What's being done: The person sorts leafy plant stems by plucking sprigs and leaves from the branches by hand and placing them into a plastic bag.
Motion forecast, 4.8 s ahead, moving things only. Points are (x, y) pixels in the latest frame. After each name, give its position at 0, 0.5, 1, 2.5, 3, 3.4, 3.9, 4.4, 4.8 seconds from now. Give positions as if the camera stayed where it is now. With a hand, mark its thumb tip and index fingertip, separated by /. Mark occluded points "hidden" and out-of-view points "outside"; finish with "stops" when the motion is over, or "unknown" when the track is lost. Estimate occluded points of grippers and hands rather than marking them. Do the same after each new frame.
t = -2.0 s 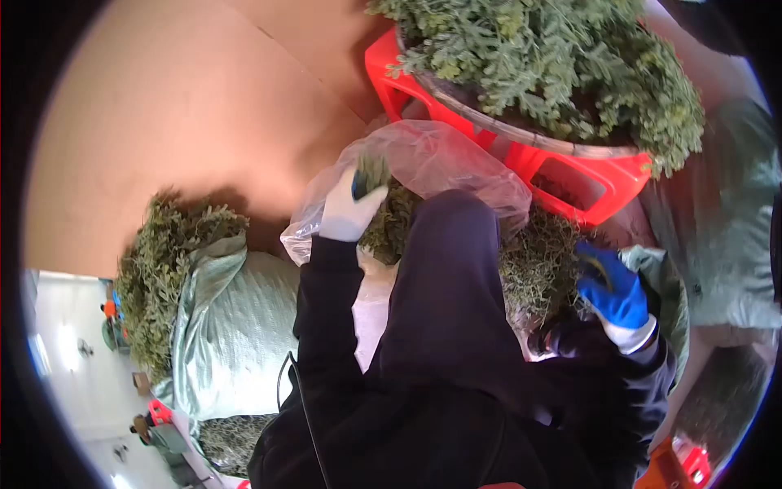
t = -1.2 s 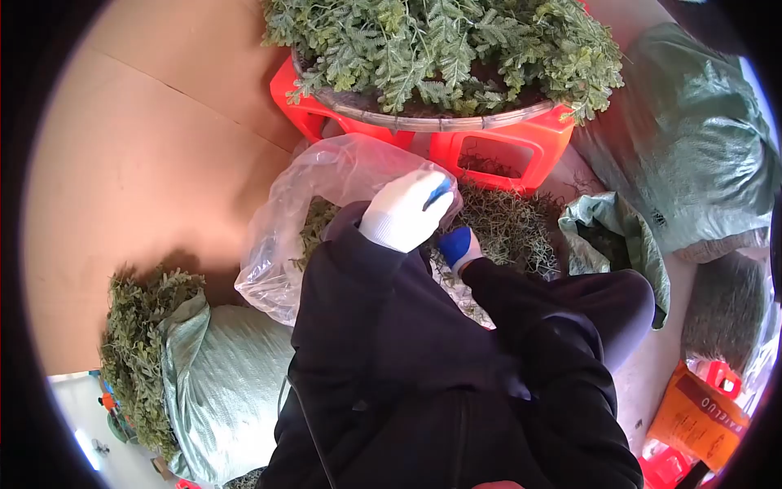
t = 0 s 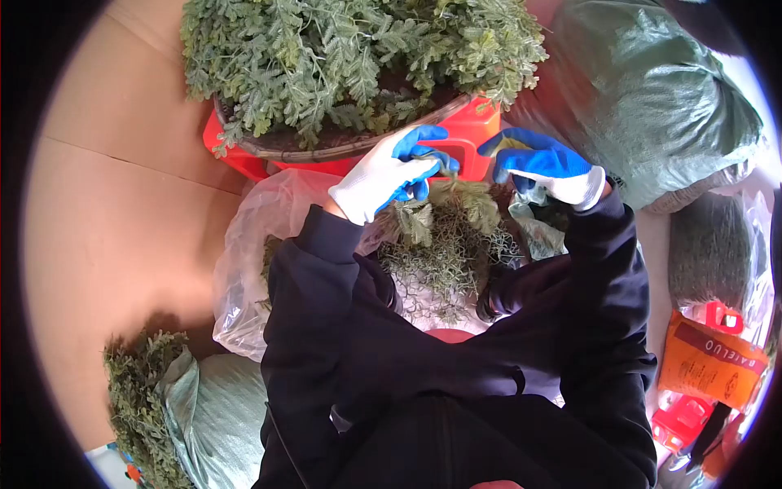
forked leafy green branch: (440, 205) (450, 161) (465, 187) (396, 193) (417, 206) (421, 250) (500, 192) (464, 181) (220, 259)
left hand: (436, 162)/(447, 135) (427, 135)/(436, 139) (442, 184)/(438, 201) (348, 110)/(362, 131) (394, 118)/(418, 125) (343, 120)/(366, 124) (445, 274)/(458, 194) (473, 201)/(476, 167) (243, 257)/(231, 248)
right hand: (505, 161)/(490, 161) (511, 125)/(465, 122) (519, 128)/(516, 100) (571, 215)/(590, 200) (444, 181)/(425, 160) (403, 253)/(404, 256) (516, 172)/(484, 152) (465, 179)/(465, 144) (458, 246)/(441, 198)

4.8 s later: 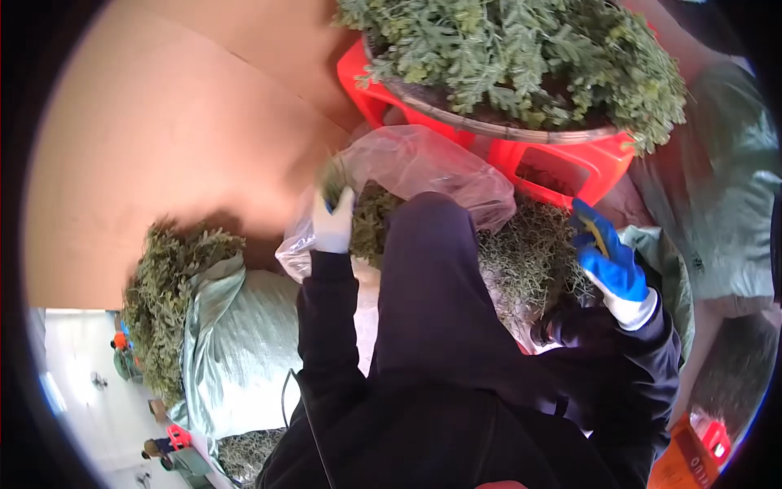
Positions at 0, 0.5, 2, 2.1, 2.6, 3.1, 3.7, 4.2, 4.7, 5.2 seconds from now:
long leafy green branch: hidden (483, 80) (537, 106) (550, 106) (588, 144) (664, 246) (608, 236) (596, 236) (617, 222) (613, 183)
left hand: (354, 190)/(343, 177) (427, 133)/(416, 110) (598, 161)/(596, 176) (583, 130)/(595, 146) (562, 93)/(538, 63) (601, 155)/(598, 95) (599, 206)/(627, 169) (570, 173)/(596, 139) (583, 172)/(593, 147) (589, 178)/(599, 139)
right hand: (581, 262)/(580, 213) (556, 253)/(550, 238) (595, 152)/(571, 147) (585, 162)/(571, 155) (626, 214)/(590, 216) (715, 282)/(687, 306) (686, 246)/(667, 240) (633, 250)/(617, 241) (640, 238)/(633, 223) (667, 209)/(660, 184)

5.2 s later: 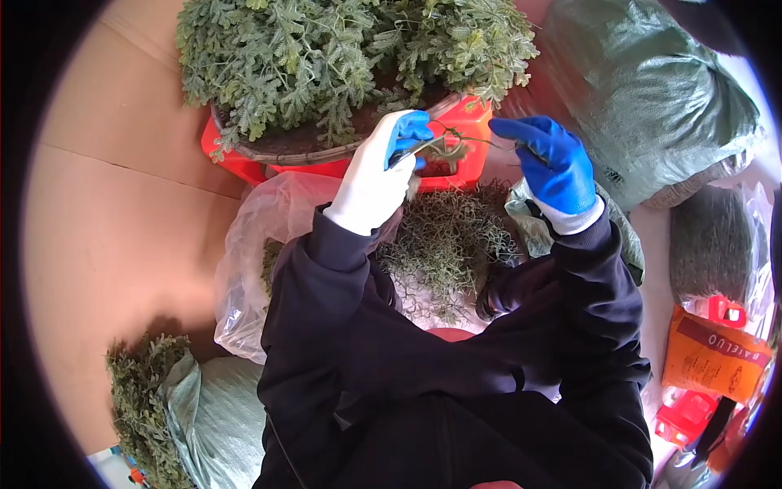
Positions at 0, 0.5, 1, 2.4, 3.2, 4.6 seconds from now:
long leafy green branch: (462, 149) (468, 179) (495, 208) (469, 184) (467, 208) (436, 204)
left hand: (423, 159)/(420, 117) (430, 172)/(433, 145) (451, 148)/(484, 178) (428, 154)/(454, 161) (406, 134)/(426, 146) (400, 121)/(422, 118)
right hand: (524, 147)/(502, 127) (505, 153)/(486, 155) (492, 222)/(488, 242) (517, 172)/(502, 148) (464, 246)/(434, 231) (417, 246)/(405, 215)

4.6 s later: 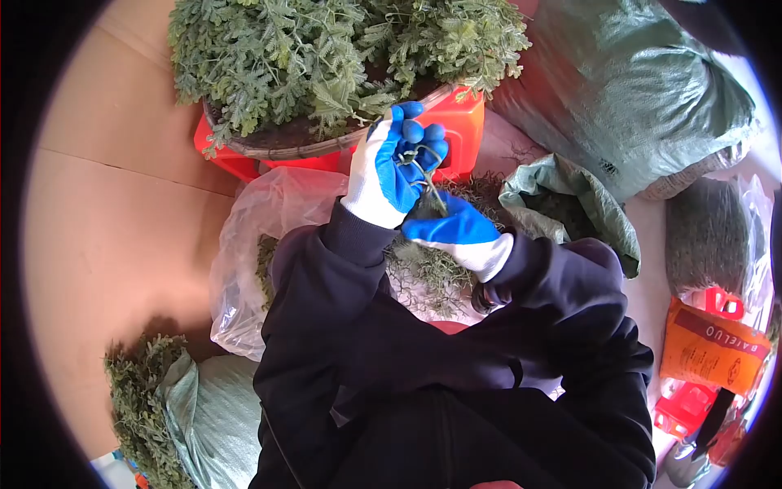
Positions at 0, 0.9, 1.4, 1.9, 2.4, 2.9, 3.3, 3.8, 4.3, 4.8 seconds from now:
long leafy green branch: (428, 193) (220, 153) (264, 135) (419, 131) (458, 143) (453, 220) (425, 293) hidden hidden hidden
wiry leafy green branch: hidden hidden hidden hidden hidden hidden hidden hidden (298, 106) (320, 78)
left hand: (390, 111)/(412, 108) (208, 119)/(215, 114) (282, 114)/(305, 110) (461, 174)/(470, 189) (462, 249)/(461, 219) (456, 246)/(455, 209) (432, 319)/(394, 301) (258, 295)/(240, 271) (259, 175)/(249, 160) (327, 107)/(307, 100)
right hand: (409, 236)/(397, 205) (456, 318)/(441, 311) (564, 204)/(578, 190) (508, 150)/(477, 162) (467, 180)/(455, 181) (464, 234)/(447, 235) (469, 294)/(466, 314) (447, 258)/(429, 219) (453, 243)/(444, 237) (478, 245)/(466, 244)

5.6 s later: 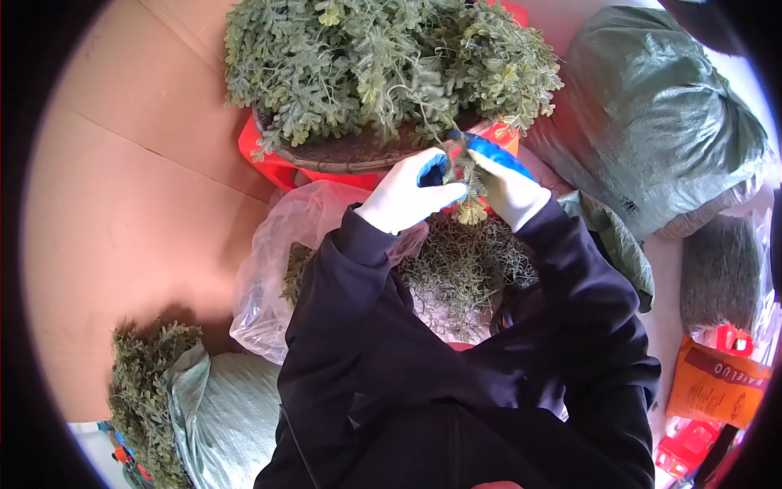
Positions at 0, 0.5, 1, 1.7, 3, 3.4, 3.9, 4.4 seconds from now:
wiry leafy green branch: (434, 132) (418, 149) (437, 169) (437, 192) (468, 216) (464, 217) (459, 211) (467, 196)
left hand: (460, 191)/(450, 182) (388, 112)/(391, 102) (378, 126)/(386, 105) (387, 140)/(379, 113) (450, 240)/(466, 225) (417, 273)/(479, 215) (467, 178)/(475, 186) (473, 179)/(474, 158)
right hand: (477, 155)/(460, 144) (440, 229)/(440, 218) (507, 277)/(506, 253) (522, 247)/(510, 221) (514, 211)/(512, 194) (513, 211)/(511, 191) (546, 168)/(570, 145) (459, 246)/(447, 214)

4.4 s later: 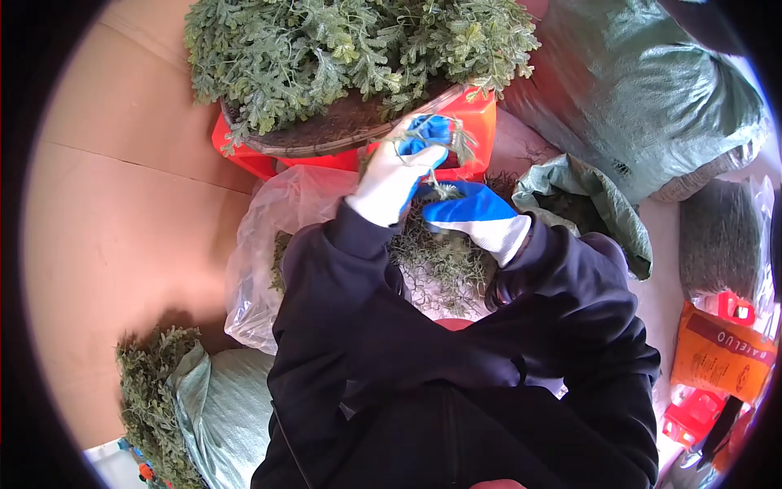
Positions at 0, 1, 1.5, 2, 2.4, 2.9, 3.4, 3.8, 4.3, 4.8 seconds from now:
wiry leafy green branch: (434, 165) (359, 112) (388, 136) (411, 147) (425, 187) (430, 165) (463, 166) (469, 160) (396, 144) (169, 228)
left hand: (441, 147)/(441, 124) (320, 120)/(330, 107) (393, 134)/(412, 133) (446, 159)/(450, 145) (474, 219)/(476, 208) (456, 206)/(448, 192) (462, 224)/(453, 209) (463, 232)/(449, 225) (421, 149)/(420, 132) (165, 218)/(170, 214)
right hand: (431, 220)/(417, 187) (539, 176)/(548, 162) (577, 199)/(582, 202) (543, 177)/(531, 179) (449, 210)/(436, 192) (454, 193)/(454, 174) (450, 213)/(444, 202) (451, 195)/(447, 189) (419, 235)/(409, 228) (465, 303)/(454, 296)

